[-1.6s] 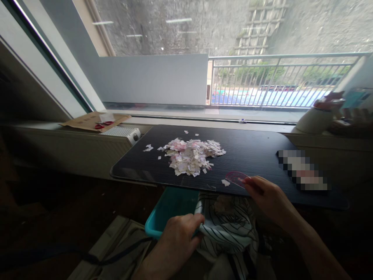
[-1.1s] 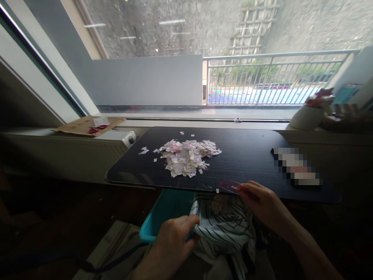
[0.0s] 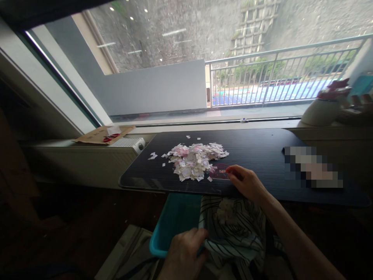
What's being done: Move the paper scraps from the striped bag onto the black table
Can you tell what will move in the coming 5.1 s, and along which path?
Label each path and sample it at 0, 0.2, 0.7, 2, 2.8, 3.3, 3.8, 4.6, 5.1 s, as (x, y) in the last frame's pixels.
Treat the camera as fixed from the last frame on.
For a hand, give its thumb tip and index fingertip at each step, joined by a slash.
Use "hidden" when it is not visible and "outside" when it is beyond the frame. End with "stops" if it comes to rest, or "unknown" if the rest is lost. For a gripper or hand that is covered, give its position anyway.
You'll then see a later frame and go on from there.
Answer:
pink transparent protractor: (219, 173) (219, 173) (224, 179) (221, 170) (218, 169) (220, 170) (217, 172) (222, 173) (217, 178)
striped cloth bag: (232, 228) (231, 228) (225, 227) (228, 228) (229, 229) (228, 228) (229, 227) (232, 227) (241, 228)
teal plastic bin: (178, 221) (178, 220) (172, 220) (175, 220) (176, 220) (176, 220) (176, 220) (180, 219) (190, 218)
white paper scrap: (210, 179) (210, 180) (214, 193) hidden hidden hidden hidden hidden hidden
left hand: (199, 250)/(208, 243) (198, 250)/(207, 242) (195, 242)/(202, 236) (196, 246)/(205, 239) (198, 247)/(206, 240) (197, 247)/(205, 240) (196, 248)/(206, 240) (201, 248)/(211, 240) (215, 248)/(221, 241)
right hand: (229, 175)/(226, 174) (229, 176)/(225, 174) (234, 178)/(230, 180) (230, 173)/(226, 171) (226, 174)/(222, 171) (227, 174)/(222, 172) (226, 176)/(222, 173) (232, 176)/(227, 175) (227, 181)/(223, 179)

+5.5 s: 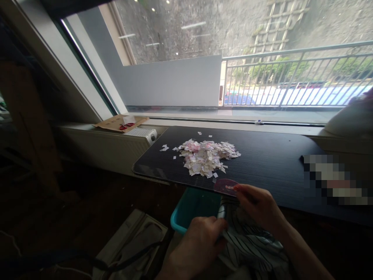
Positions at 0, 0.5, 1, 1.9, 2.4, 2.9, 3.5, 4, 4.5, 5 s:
pink transparent protractor: (226, 187) (226, 179) (220, 185) (244, 184) (238, 168) (234, 165) (241, 173) (244, 179) (245, 185) (243, 181)
striped cloth bag: (248, 235) (247, 235) (241, 231) (226, 224) (232, 225) stops
teal plastic bin: (196, 209) (196, 210) (188, 209) (176, 211) (181, 210) stops
small clump of paper scraps: hidden hidden hidden (222, 169) (226, 174) (226, 176) (230, 180) (232, 187) (233, 194) hidden
left hand: (221, 239)/(227, 233) (220, 239)/(225, 233) (212, 235)/(219, 227) (198, 235)/(206, 230) (200, 240)/(209, 235) (199, 239)/(209, 234) (200, 238)/(210, 233) (204, 235)/(214, 230) (203, 235)/(211, 230) (202, 235)/(209, 229)
right hand: (238, 192)/(232, 189) (236, 186)/(231, 183) (231, 189)/(226, 187) (257, 191)/(252, 187) (246, 172)/(242, 171) (244, 170)/(241, 169) (249, 179)/(245, 177) (257, 187)/(251, 184) (258, 192)/(252, 190) (254, 188)/(249, 186)

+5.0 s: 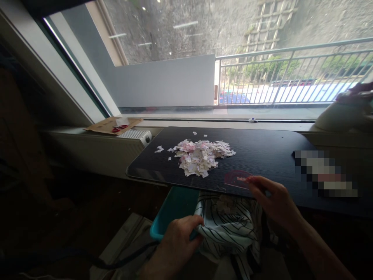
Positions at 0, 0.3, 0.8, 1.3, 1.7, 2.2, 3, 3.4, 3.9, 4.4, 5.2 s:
pink transparent protractor: (237, 179) (215, 171) (232, 172) (233, 174) (230, 179) (224, 182) (234, 173) (228, 175) (232, 173) (226, 182) (218, 172)
striped cloth bag: (228, 223) (223, 222) (222, 222) (222, 223) (226, 224) (246, 232) (222, 224) stops
teal plastic bin: (177, 211) (172, 212) (172, 212) (172, 211) (175, 211) (196, 208) (170, 214) stops
small clump of paper scraps: hidden hidden (218, 179) (217, 180) (216, 180) (217, 180) (217, 180) (218, 181) (219, 184) (218, 188) hidden
left hand: (199, 235)/(205, 230) (193, 236)/(201, 229) (194, 236)/(201, 230) (194, 235)/(202, 230) (198, 234)/(207, 228) (222, 238)/(226, 231) (190, 242)/(199, 236) (191, 242)/(200, 236) (191, 241)/(201, 234) (192, 238)/(199, 232) (191, 238)/(200, 231)
right hand: (248, 185)/(244, 183) (223, 176)/(219, 175) (240, 176)/(237, 175) (242, 178)/(239, 177) (239, 183)/(235, 182) (234, 189)/(230, 187) (244, 176)/(239, 177) (238, 178)/(234, 178) (243, 176)/(238, 175) (238, 188)/(233, 186) (228, 175)/(224, 174)

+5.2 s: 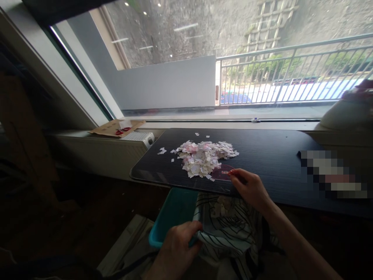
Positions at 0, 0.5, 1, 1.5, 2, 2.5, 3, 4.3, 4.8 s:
pink transparent protractor: (222, 173) (224, 175) (226, 179) (224, 171) (218, 169) (222, 171) (223, 171) (222, 174) (222, 181)
striped cloth bag: (226, 225) (223, 225) (217, 223) (219, 222) (222, 219) (225, 223) (231, 223) (222, 220) (220, 220)
small clump of paper scraps: (210, 177) (214, 184) (214, 189) hidden hidden hidden hidden hidden hidden
small clump of paper scraps: hidden hidden hidden hidden hidden (207, 177) (207, 177) (208, 178) (209, 185)
right hand: (232, 176)/(228, 175) (235, 177)/(230, 178) (238, 180)/(234, 183) (234, 175)/(230, 175) (228, 175)/(224, 172) (230, 175)/(227, 174) (232, 176)/(228, 175) (232, 178)/(228, 177) (233, 182)/(228, 183)

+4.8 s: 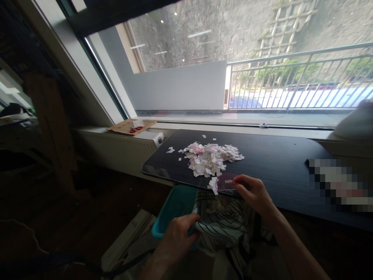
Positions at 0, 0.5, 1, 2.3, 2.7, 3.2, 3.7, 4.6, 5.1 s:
striped cloth bag: (221, 219) (221, 221) (228, 224) (226, 223) stops
left hand: (196, 231)/(203, 227) (196, 232)/(203, 228) (198, 241)/(208, 234) (198, 237)/(207, 231) stops

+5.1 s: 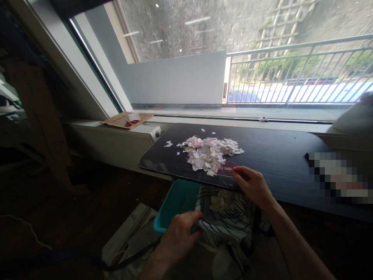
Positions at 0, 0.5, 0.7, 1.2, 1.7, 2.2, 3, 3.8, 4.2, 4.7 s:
small clump of paper scraps: (211, 173) (213, 176) (213, 177) (217, 184) hidden hidden hidden hidden hidden hidden

